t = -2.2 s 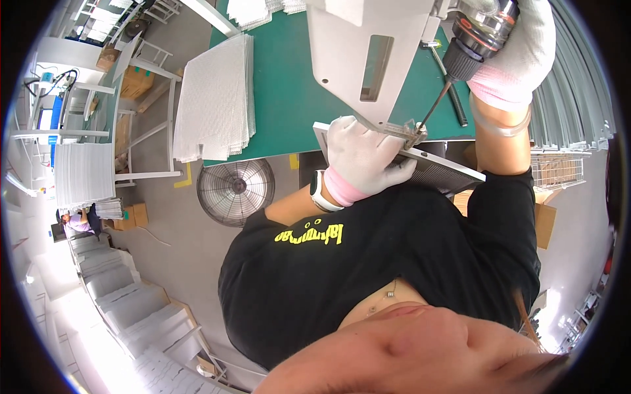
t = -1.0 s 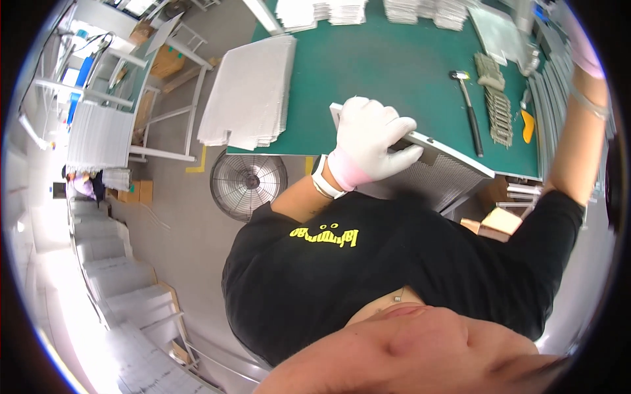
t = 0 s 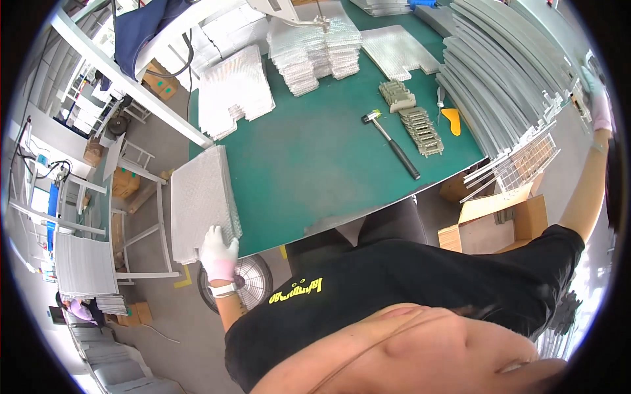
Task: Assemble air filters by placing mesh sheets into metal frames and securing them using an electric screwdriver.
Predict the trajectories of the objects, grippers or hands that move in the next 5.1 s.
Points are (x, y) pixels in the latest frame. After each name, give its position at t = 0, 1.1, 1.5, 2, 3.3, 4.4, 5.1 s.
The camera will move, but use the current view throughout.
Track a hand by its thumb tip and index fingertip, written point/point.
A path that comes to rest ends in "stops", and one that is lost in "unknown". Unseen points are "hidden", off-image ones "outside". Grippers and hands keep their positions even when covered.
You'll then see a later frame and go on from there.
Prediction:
fine notched mesh sheet: (200, 202) (314, 177) (314, 177) (314, 177) (314, 177) hidden hidden
notched metal mesh sheet: (234, 91) (233, 85) (234, 83) (231, 94) (260, 172) (313, 177) (315, 176)
left hand: (233, 240)/(217, 227) (222, 118)/(214, 118) (220, 107)/(213, 111) (194, 130)/(192, 127) (264, 221)/(241, 211) (308, 216)/(286, 201) (309, 217)/(289, 202)
right hand: (582, 67)/(579, 68) (287, 122)/(284, 106) (259, 95)/(266, 86) (266, 90)/(262, 82) (341, 174)/(325, 158) (365, 193)/(360, 177) (365, 194)/(362, 179)

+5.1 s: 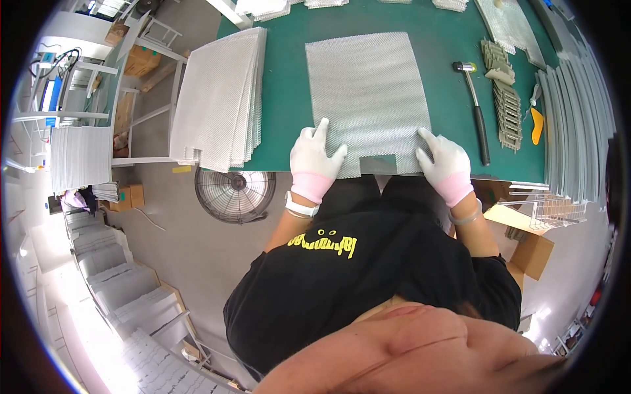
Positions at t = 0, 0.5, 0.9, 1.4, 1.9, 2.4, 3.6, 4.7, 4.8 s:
notched metal mesh sheet: outside outside outside (395, 6) (372, 80) (369, 99) (370, 98) (363, 102) (363, 102)
fine notched mesh sheet: (215, 97) (215, 97) (215, 97) (215, 97) (215, 97) (215, 97) (215, 97) (306, 86) (332, 89)
left hand: (343, 148)/(323, 121) (344, 128)/(327, 105) (314, 111)/(318, 92) (319, 41)/(309, 21) (341, 138)/(303, 108) (343, 140)/(306, 111) (353, 142)/(355, 123) (205, 143)/(264, 98) (239, 137)/(272, 103)
right hand: (420, 149)/(422, 130) outside outside (383, 88)/(366, 68) (427, 144)/(448, 100) (416, 140)/(428, 109) (419, 141)/(427, 112) (409, 139)/(403, 133) (417, 165)/(411, 162)

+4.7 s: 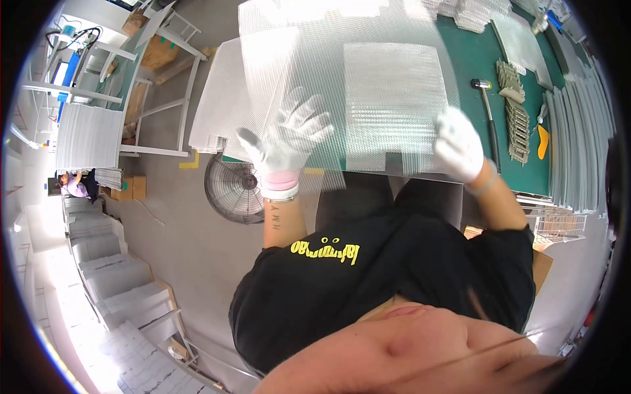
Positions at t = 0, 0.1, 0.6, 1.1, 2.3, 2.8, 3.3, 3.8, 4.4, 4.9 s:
fine notched mesh sheet: (345, 84) (369, 90) (398, 98) (395, 107) (401, 101) (401, 101) (401, 101) (401, 101) (401, 101) hidden
coarse notched mesh sheet: (521, 45) (521, 45) (521, 45) (521, 45) (522, 38) (525, 41) (518, 35) (524, 22) (425, 93) (409, 106)
left hand: (239, 126)/(303, 90) (277, 123)/(309, 96) (362, 116)/(336, 85) (359, 120)/(348, 96) (326, 127)/(309, 100) (342, 143)/(330, 113) (338, 148)/(328, 121) (392, 150)/(391, 119) (365, 133)/(341, 99) (370, 144)/(352, 113)
right hand: (435, 143)/(432, 136) (439, 169)/(437, 164) (449, 170)/(444, 155) (443, 171)/(437, 154) (519, 42)/(533, 47) (518, 59)/(531, 61) (528, 40)/(541, 53) (518, 64)/(547, 55) (449, 147)/(472, 106) (433, 151)/(451, 119)

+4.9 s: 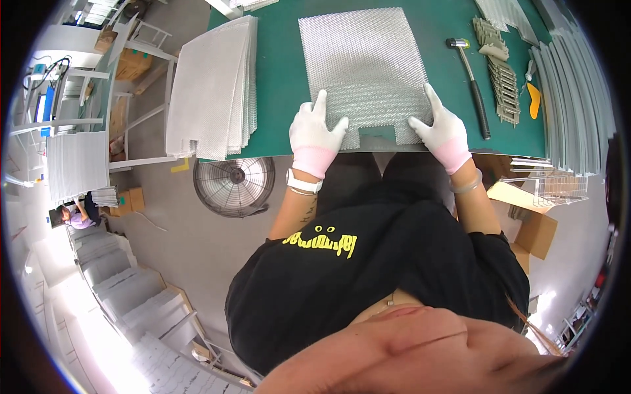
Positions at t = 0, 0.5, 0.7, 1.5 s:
coarse notched mesh sheet: (365, 76) (367, 73) (375, 82) (370, 90)
gray plastic latch handle: hidden hidden (495, 49) (386, 163)
left hand: (345, 121)/(322, 92) (343, 117)/(322, 85) (347, 130)/(340, 96) (354, 151)/(363, 151)
right hand: (413, 120)/(429, 84) (427, 109)/(433, 87) (499, 52)/(500, 39) (388, 167)/(378, 162)

